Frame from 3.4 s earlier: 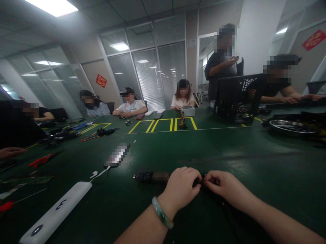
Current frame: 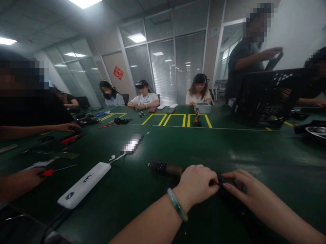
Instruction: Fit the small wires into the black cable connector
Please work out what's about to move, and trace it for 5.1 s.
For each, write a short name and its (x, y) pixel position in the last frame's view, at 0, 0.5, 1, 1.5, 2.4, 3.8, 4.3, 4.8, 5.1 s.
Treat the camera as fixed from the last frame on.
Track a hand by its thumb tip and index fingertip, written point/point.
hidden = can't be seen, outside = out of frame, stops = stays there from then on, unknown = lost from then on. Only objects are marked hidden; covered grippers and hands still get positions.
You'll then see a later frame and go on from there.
right hand: (226, 183)/(223, 177) (225, 180)/(220, 178) (224, 177)/(220, 177) (224, 179)/(221, 178) (224, 185)/(224, 185) (225, 185)/(223, 188) stops

